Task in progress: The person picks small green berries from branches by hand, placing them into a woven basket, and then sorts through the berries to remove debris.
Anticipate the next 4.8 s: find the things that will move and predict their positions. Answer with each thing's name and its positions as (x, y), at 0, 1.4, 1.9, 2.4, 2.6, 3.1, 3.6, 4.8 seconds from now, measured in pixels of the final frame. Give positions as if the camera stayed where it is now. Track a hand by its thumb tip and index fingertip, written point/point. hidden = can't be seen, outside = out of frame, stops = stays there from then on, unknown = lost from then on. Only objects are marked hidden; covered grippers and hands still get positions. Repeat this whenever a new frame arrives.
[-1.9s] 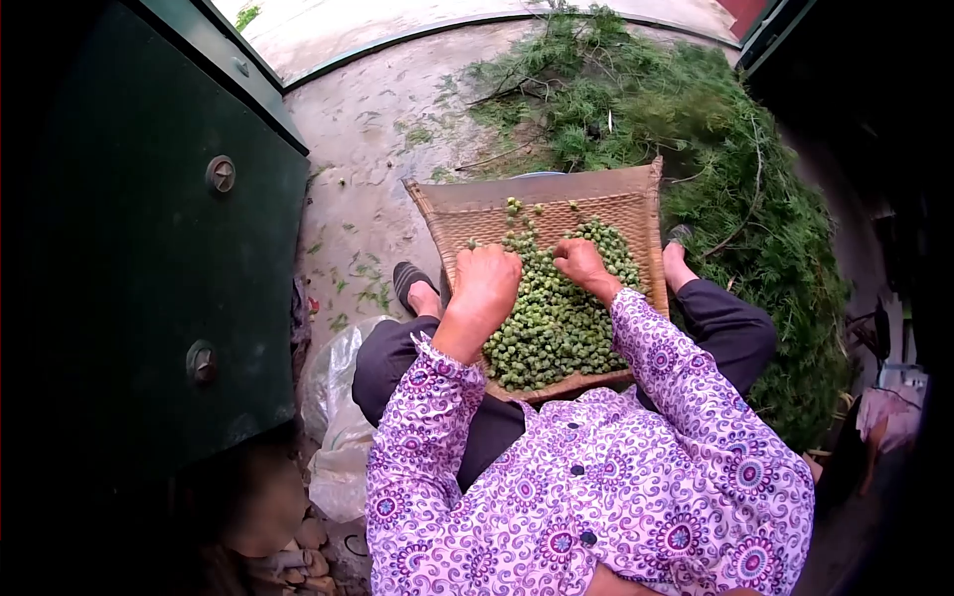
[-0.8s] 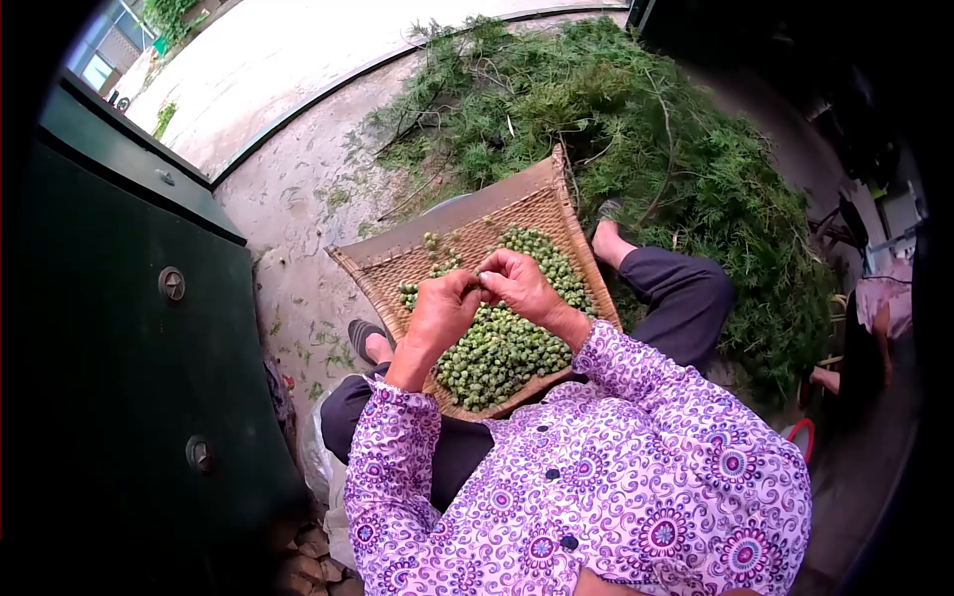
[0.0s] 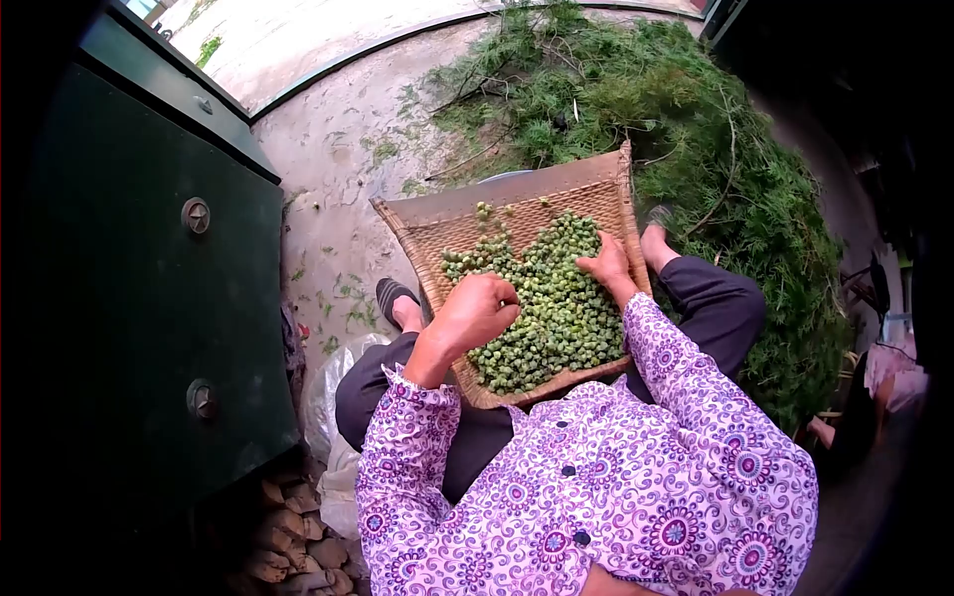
left hand: (516, 312)/(515, 301) (527, 285)/(521, 259) (558, 305)/(559, 297) (524, 273)/(523, 263) (507, 265)/(507, 256) (482, 256)/(482, 250) (482, 255)/(483, 247) (465, 272)/(456, 265)
right hand: (577, 260)/(598, 231) (583, 268)/(580, 267) (658, 224)/(652, 210) (596, 284)/(600, 282) (601, 265)/(606, 266) (594, 247)/(594, 247) (473, 307)/(462, 280) (622, 295)/(621, 273)

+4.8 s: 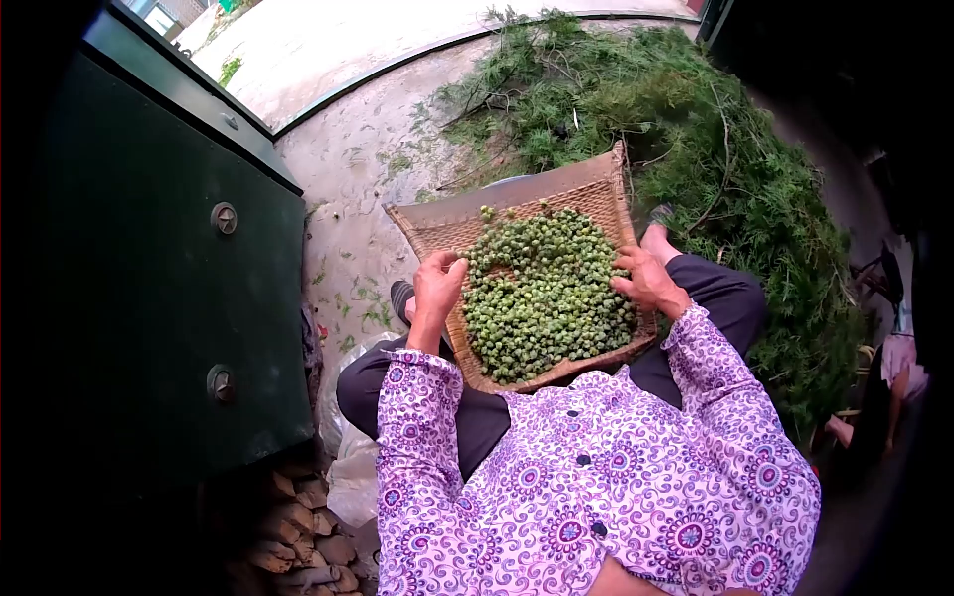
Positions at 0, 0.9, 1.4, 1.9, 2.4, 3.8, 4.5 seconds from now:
woven winnowing basket of green berries: (529, 277) (533, 244) (529, 236) (531, 209) (534, 209) (542, 211) (540, 260)
left hand: (464, 263)/(457, 258) (445, 304)/(436, 298) (442, 293)/(431, 289) (438, 292)/(427, 288) (441, 292)/(427, 287) (440, 267)/(430, 264) (453, 317)/(435, 302)
right hand: (615, 284)/(615, 263) (645, 240)/(657, 230) (641, 235)/(654, 226) (656, 207)/(667, 197) (666, 217)/(676, 210) (651, 195)/(662, 191) (651, 239)/(658, 233)

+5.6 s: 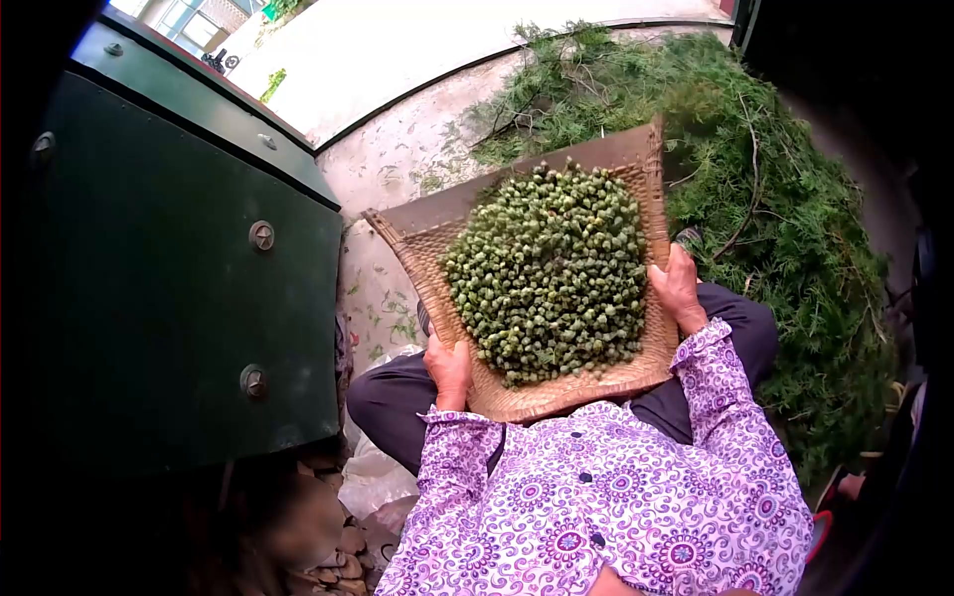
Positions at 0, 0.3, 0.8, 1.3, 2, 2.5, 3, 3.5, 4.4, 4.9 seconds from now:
woven winnowing basket of green berries: (541, 279) (540, 267) (538, 257) (537, 255) (551, 306) stops
left hand: (457, 342)/(444, 326) (457, 329)/(449, 321) (457, 334)/(444, 319) (449, 332)/(435, 325) (473, 343)/(457, 328) (427, 290)/(399, 266) (469, 272)/(458, 256) (557, 302)/(561, 298) (399, 245)/(408, 242) (405, 240)/(413, 238)
right hand: (655, 265)/(666, 259) (656, 255)/(664, 246) (658, 242)/(669, 235) (666, 247)/(678, 241) (644, 284)/(654, 275) (587, 287)/(587, 265) (553, 290)/(554, 287) (569, 290)/(569, 293) (539, 347)/(540, 343) (540, 352)/(540, 349)

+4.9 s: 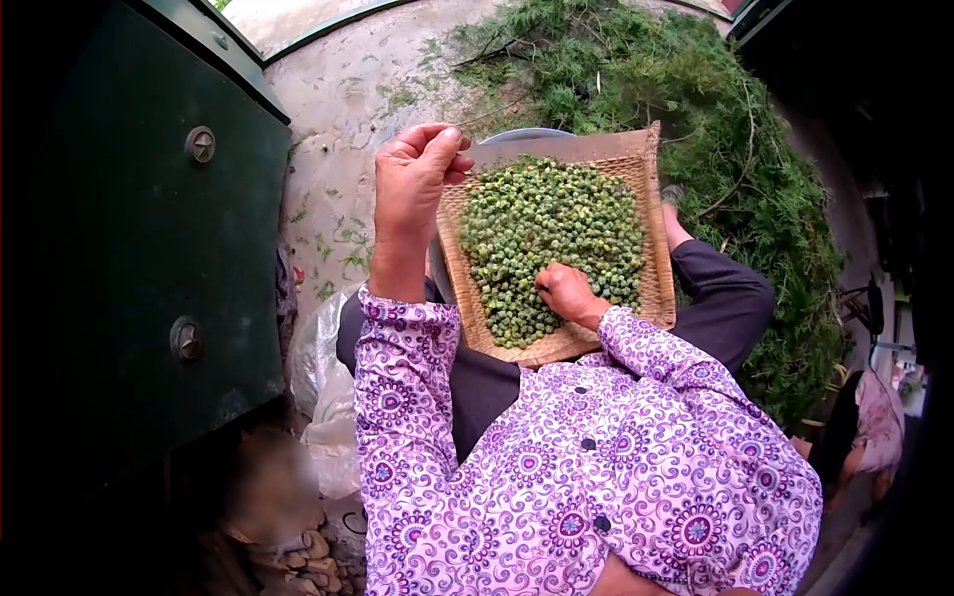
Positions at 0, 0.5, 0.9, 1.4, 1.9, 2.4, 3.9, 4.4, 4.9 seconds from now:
left hand: (453, 130)/(459, 130) (482, 144)/(488, 145) (550, 245)/(548, 250) (546, 285)/(547, 270) (514, 200)/(510, 195) (463, 151)/(469, 151) (575, 238)/(576, 224) (569, 232)/(563, 211) (549, 201)/(544, 192)
right hand: (545, 291)/(545, 288) (556, 286)/(557, 285) (552, 254)/(549, 252) (546, 266)/(542, 261) (499, 292)/(501, 292) (741, 183)/(716, 177) (594, 221)/(593, 220) (643, 236)/(641, 230) (593, 255)/(598, 255)

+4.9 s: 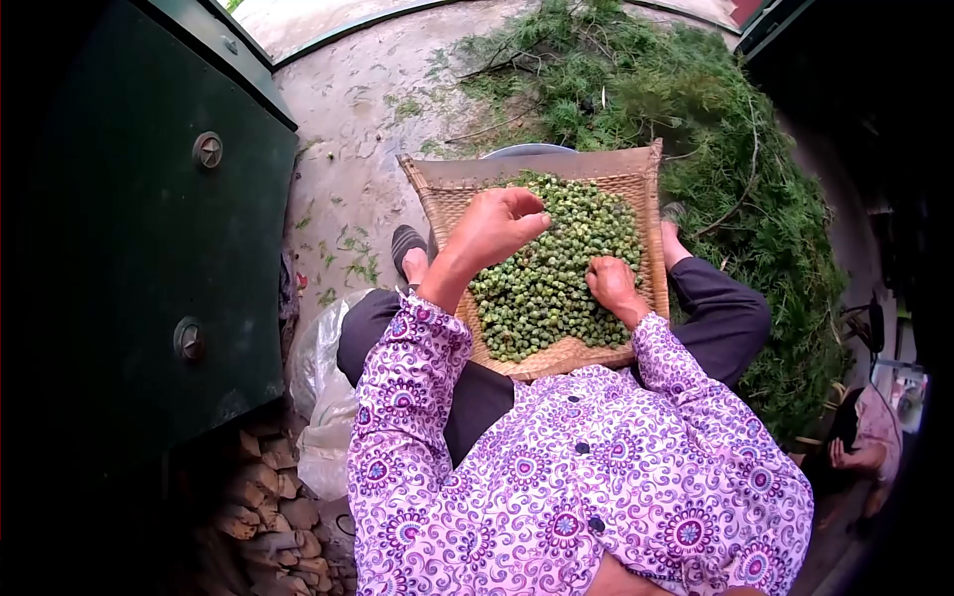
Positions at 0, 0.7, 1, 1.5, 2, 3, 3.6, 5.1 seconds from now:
left hand: (543, 222)/(540, 212) (557, 297)/(557, 290) (529, 233)/(527, 216) (504, 200)/(504, 191) (517, 205)/(516, 198) (510, 179)/(511, 177) (522, 186)/(520, 183) (542, 193)/(539, 189)
right hand: (590, 273)/(595, 273) (612, 262)/(614, 259) (616, 225)/(618, 209) (528, 289)/(528, 274) (520, 274)/(518, 267) (577, 290)/(576, 283) (588, 303)/(588, 298) (571, 300)/(573, 302)

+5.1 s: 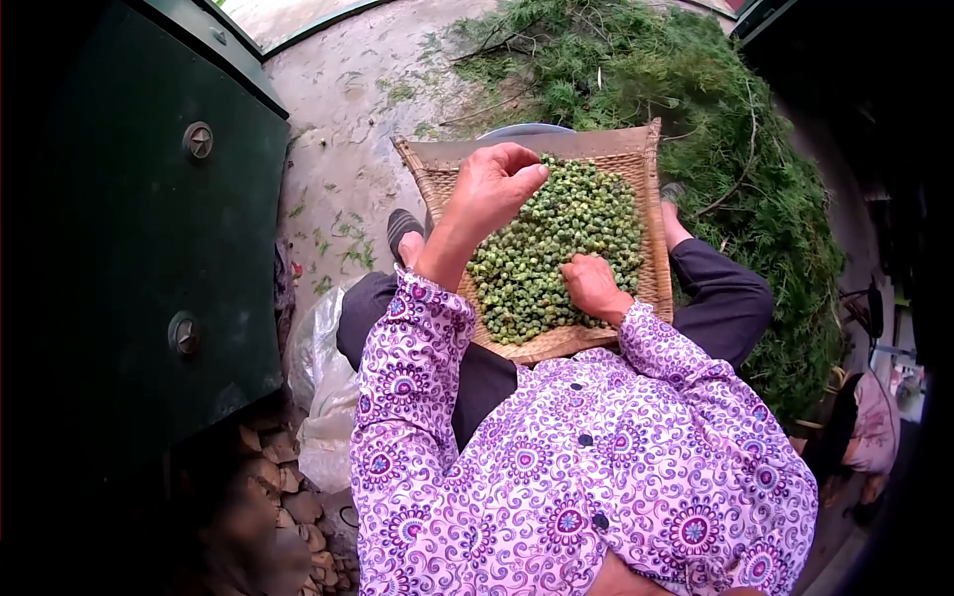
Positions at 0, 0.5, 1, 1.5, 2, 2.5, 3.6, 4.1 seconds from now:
left hand: (541, 168)/(537, 164) (593, 239)/(592, 219) (583, 308)/(581, 304) (571, 217)/(567, 212) (572, 220)/(567, 216) (587, 264)/(584, 260) (539, 230)/(535, 225) (534, 224)/(528, 219)
right hand: (572, 280)/(574, 282) (617, 272)/(615, 275) (668, 255)/(667, 262) (590, 273)/(591, 265) (579, 268)/(581, 267) (590, 258)/(585, 259) (561, 259)/(567, 260) (530, 255)/(529, 260)

